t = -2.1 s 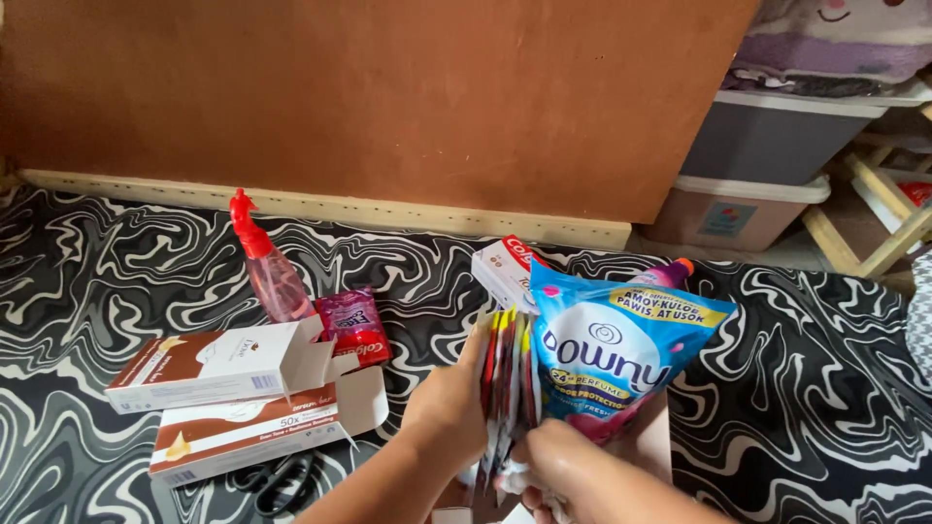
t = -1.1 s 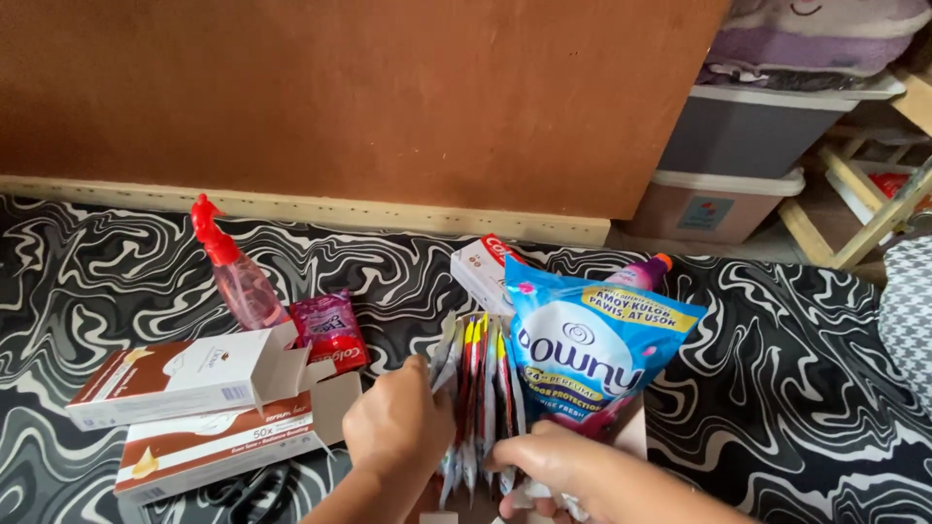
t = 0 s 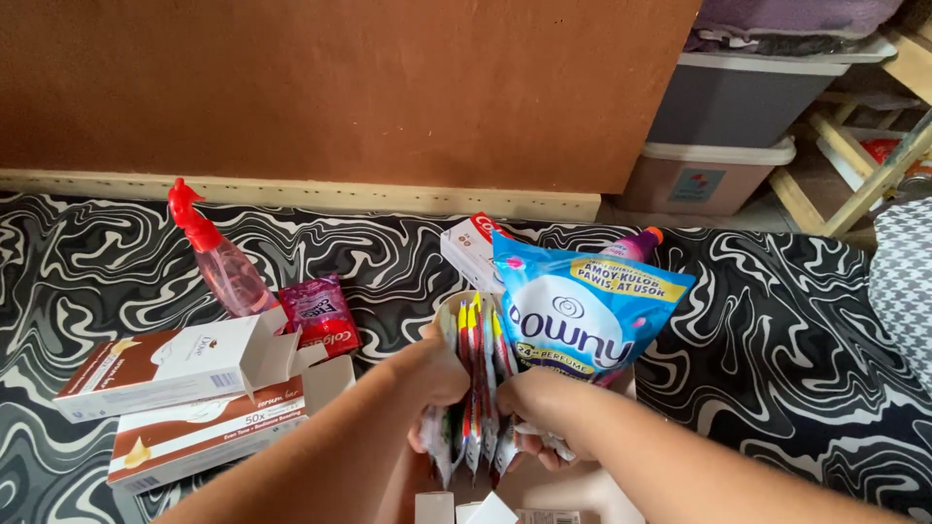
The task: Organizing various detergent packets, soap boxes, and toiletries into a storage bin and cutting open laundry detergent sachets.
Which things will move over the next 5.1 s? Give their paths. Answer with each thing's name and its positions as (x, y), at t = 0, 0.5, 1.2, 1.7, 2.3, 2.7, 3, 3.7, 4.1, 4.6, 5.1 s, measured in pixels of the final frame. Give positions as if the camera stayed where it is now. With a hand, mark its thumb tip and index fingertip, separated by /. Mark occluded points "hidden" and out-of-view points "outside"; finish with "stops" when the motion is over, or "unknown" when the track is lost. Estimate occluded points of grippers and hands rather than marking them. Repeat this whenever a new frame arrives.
bunch of detergent sachets: (473, 381) (475, 367) (477, 373) (468, 366) (474, 365) (472, 362) (465, 371) (467, 365) (469, 366) (475, 364) (477, 371)
crumpled white wipe: (536, 437) (500, 445) (502, 428) hidden hidden hidden hidden hidden hidden hidden hidden
left hand: (453, 378)/(447, 324) (444, 352)/(441, 298) (451, 353)/(427, 320) (441, 428)/(421, 447) (476, 442)/(462, 473) (459, 477)/(471, 435) (446, 480)/(434, 470) (431, 428)/(427, 423) (438, 428)/(426, 411) (437, 383)/(437, 385) (429, 386)/(434, 378)
right hand: (501, 414)/(501, 432) (495, 414)/(478, 423) (499, 404)/(489, 428) (464, 455)/(485, 455) (478, 451)/(486, 480) (472, 476)/(478, 469) (504, 476)/(506, 491) (494, 480)/(494, 484) (487, 469)/(489, 476) (500, 483)/(504, 508) (500, 487)/(494, 496)

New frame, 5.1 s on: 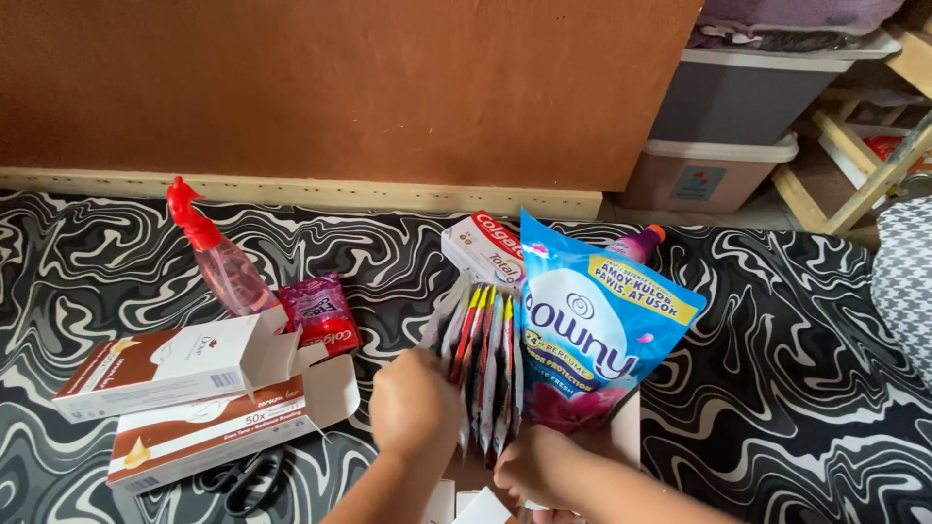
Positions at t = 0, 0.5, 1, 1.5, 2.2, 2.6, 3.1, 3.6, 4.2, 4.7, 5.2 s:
bunch of detergent sachets: (481, 364) (478, 365) (473, 374) (473, 374) (473, 374) (473, 374) (473, 374) (473, 374) (382, 456) (370, 493) (370, 493)
pale pink storage bin: (604, 440) (604, 440) (530, 503) (538, 514) (525, 497) (488, 505) (482, 489) outside outside stops
small Dove soap box: (486, 511) (486, 511) (486, 511) (486, 511) (486, 511) (486, 511) (486, 511) (486, 511) (486, 511) outside outside
crumpled white wipe: hidden (546, 473) (564, 466) (632, 445) hidden hidden hidden (559, 444) outside outside outside
left hand: (433, 378)/(438, 371) (434, 366)/(424, 368) (405, 409)/(389, 428) (409, 475)/(390, 458) (414, 462)/(390, 426) (375, 492)/(357, 451) (362, 488)/(348, 455) (322, 521)/(312, 479) outside outside outside
right hand: (504, 479)/(498, 489) (517, 453)/(522, 469) (533, 444)/(537, 439) (625, 468)/(623, 423) (629, 478)/(637, 394) (588, 490)/(586, 405) (575, 491)/(572, 402) (567, 482)/(564, 405) outside outside outside

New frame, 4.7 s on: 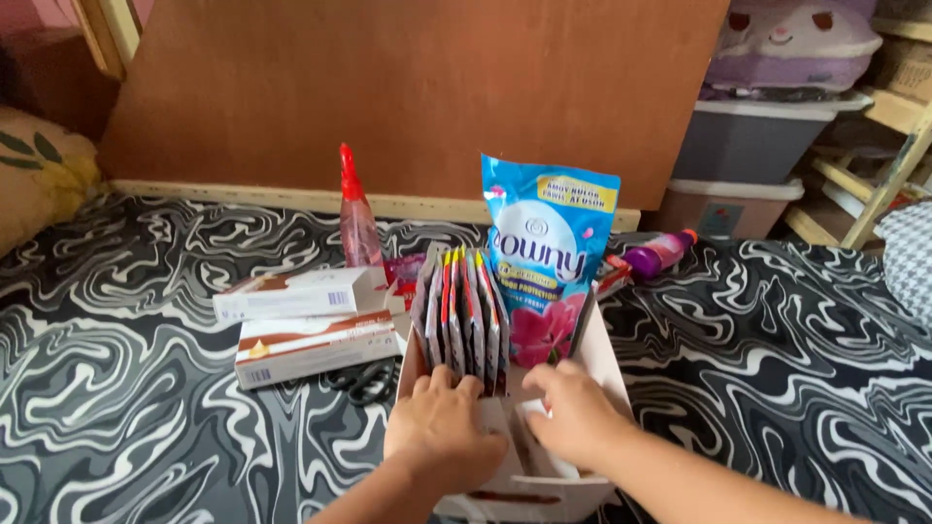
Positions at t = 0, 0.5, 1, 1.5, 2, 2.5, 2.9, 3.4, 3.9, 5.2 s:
small Dove soap box: (521, 429) (523, 436) (545, 395) (523, 359) (514, 361) stops
small Dove soap box: (550, 458) (550, 458) (550, 458) (550, 458) (550, 458) (538, 431) (539, 387) (527, 399) (504, 407) (504, 407)
small Dove soap box: hidden hidden hidden hidden hidden hidden hidden hidden (487, 423) (528, 423)
crumpled white wipe: (534, 409) (526, 422) (538, 401) (548, 382) (557, 364) (563, 330) (568, 301) (561, 374) (512, 413) (547, 391)
left hand: (496, 435)/(472, 393) (494, 446)/(476, 407) (488, 439)/(476, 404) (492, 431)/(477, 405) (489, 432)/(476, 401) (486, 431)/(476, 404) (481, 433)/(476, 407) (475, 431)/(475, 401) (462, 418)/(460, 386) (466, 423)/(465, 419)
right hand: (529, 418)/(528, 392) (511, 455)/(526, 409) (529, 379)/(553, 352) (533, 358)/(560, 325) (544, 380)/(551, 370) (571, 446)/(533, 396) (569, 311)/(557, 310) (579, 385)/(548, 383) (493, 459)/(483, 381) (535, 444)/(539, 397)

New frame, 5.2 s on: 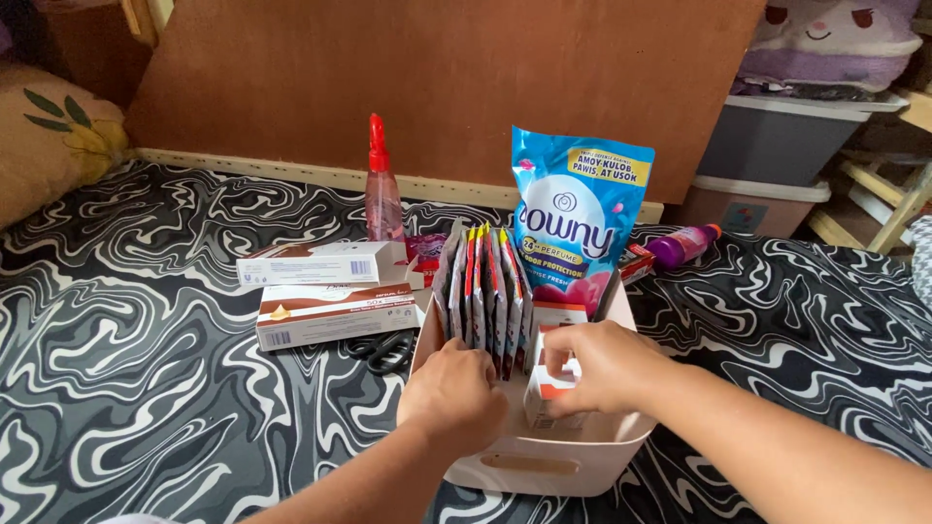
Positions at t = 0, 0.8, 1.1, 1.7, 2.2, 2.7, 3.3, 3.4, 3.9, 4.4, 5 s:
small Dove soap box: (553, 342) (553, 342) (553, 342) (553, 342) (553, 342) (553, 342) (553, 342) (553, 342) (601, 335) (579, 331) (559, 338)
small Dove soap box: (556, 390) (556, 383) (556, 388) (547, 407) (574, 389) (568, 393) (577, 396) (577, 396) (602, 384) (583, 378) (562, 385)
small Dove soap box: hidden hidden hidden hidden hidden hidden (501, 373) (540, 323) (611, 280) (606, 320) (582, 332)
crumpled white wipe: (569, 367) hidden hidden hidden hidden hidden (545, 353) (593, 284) hidden hidden hidden
left hand: (489, 393)/(487, 391) (492, 388)/(490, 390) (491, 390)/(490, 392) (493, 401)/(478, 383) (497, 407)/(476, 379) (501, 417)/(474, 356) (475, 362)/(468, 317) (484, 373)/(477, 321) (600, 408)/(584, 333) (591, 392)/(564, 308) (556, 376)/(564, 316)
right hand: (556, 417)/(560, 373) (558, 397)/(560, 356) (561, 410)/(566, 375) (580, 412)/(533, 384) (579, 396)/(602, 342) (577, 401)/(583, 391) (522, 392)/(528, 361) (556, 308)/(581, 298) (610, 261)/(627, 233) (602, 304)/(624, 283) (621, 370)/(595, 333)

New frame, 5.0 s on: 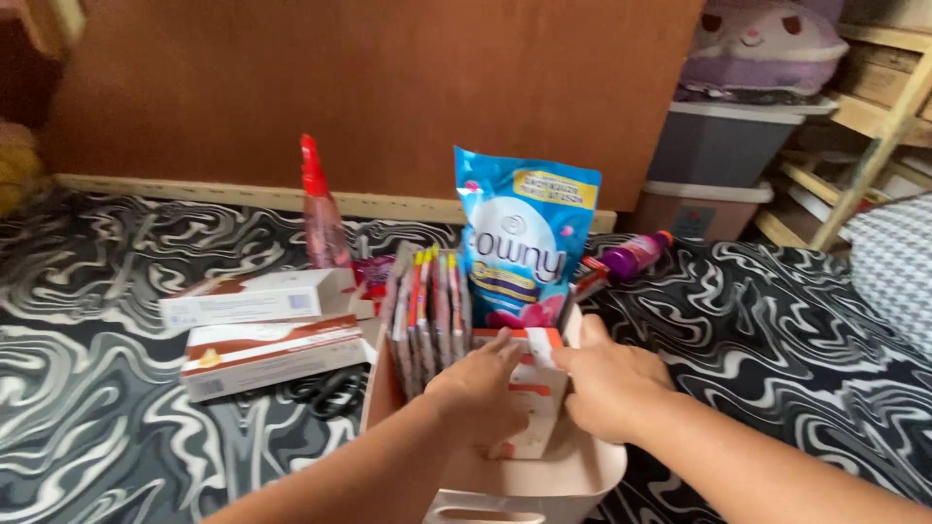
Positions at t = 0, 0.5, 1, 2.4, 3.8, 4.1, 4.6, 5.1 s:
pale pink storage bin: (495, 429) (517, 425) (523, 432) (523, 411) (535, 412) stops
small Dove soap box: (520, 367) (539, 363) stops
small Dove soap box: (524, 419) (554, 402) stops
small Dove soap box: (546, 354) (582, 345) stops
red and purple Colgate sachet strip: (374, 278) (374, 278) (374, 278) (374, 278) (374, 265) (380, 261) (352, 225) (255, 197)
black-handled scissors: (320, 394) (320, 394) (320, 394) (320, 394) (320, 394) (320, 394) (320, 394) (337, 348)
crumpled white wipe: hidden hidden hidden hidden (382, 389) (371, 382) (390, 381) (334, 471)
left hand: (514, 415)/(521, 346) (399, 458)/(395, 458) (406, 451)/(414, 475) (456, 465)/(450, 493) (384, 315)/(409, 282) (372, 309)/(398, 275) (342, 254)/(346, 229) (246, 235)/(236, 184)
right hand: (580, 406)/(553, 364) (488, 454)/(485, 458) (523, 462)/(517, 479) (558, 449)/(537, 462) (381, 393)/(372, 370) (365, 394)/(359, 377) (376, 392)/(366, 382) (339, 440)/(339, 401)

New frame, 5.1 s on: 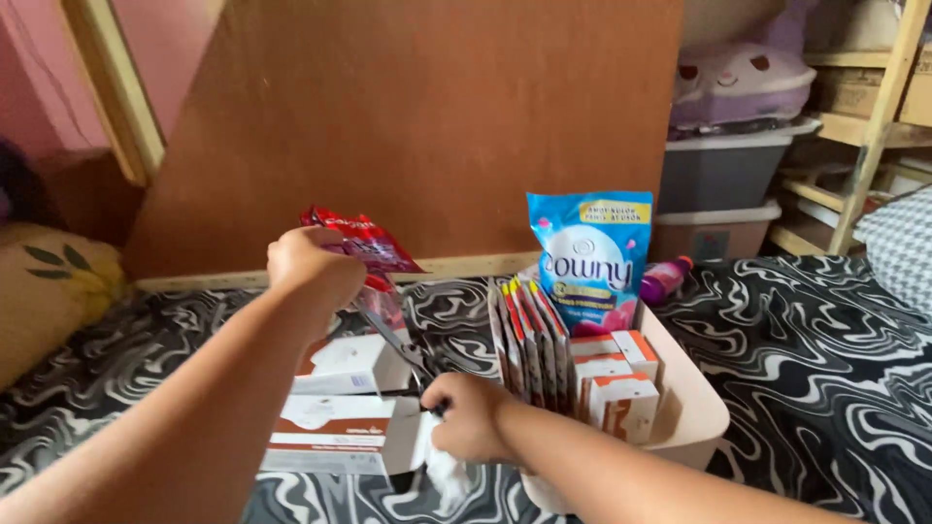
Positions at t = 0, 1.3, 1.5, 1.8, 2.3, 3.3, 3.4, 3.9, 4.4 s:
red and purple Colgate sachet strip: (364, 243) (416, 221) (360, 203) (367, 216) (418, 279) (365, 267) (353, 282) (285, 287) (300, 297)
black-handled scissors: (418, 371) (492, 383) (508, 403) (583, 306) (591, 214) (600, 141) (596, 182) (463, 336) (449, 336)
crumpled white wipe: (441, 466) outside stops
left hand: (361, 272)/(348, 237) (403, 254)/(402, 240) (367, 217)/(364, 210) (341, 256)/(301, 233) (392, 318)/(352, 278) (402, 286)/(411, 241) (396, 250)/(378, 236) (368, 253)/(304, 185) (384, 273)/(341, 182)
right hand: (442, 437)/(434, 408) (495, 449)/(510, 372) (482, 456)/(499, 391) (520, 314)/(541, 297) (524, 227)/(551, 214) (551, 116)/(541, 145) (545, 156)/(535, 183) (449, 331)/(436, 351) (445, 312)/(413, 361)

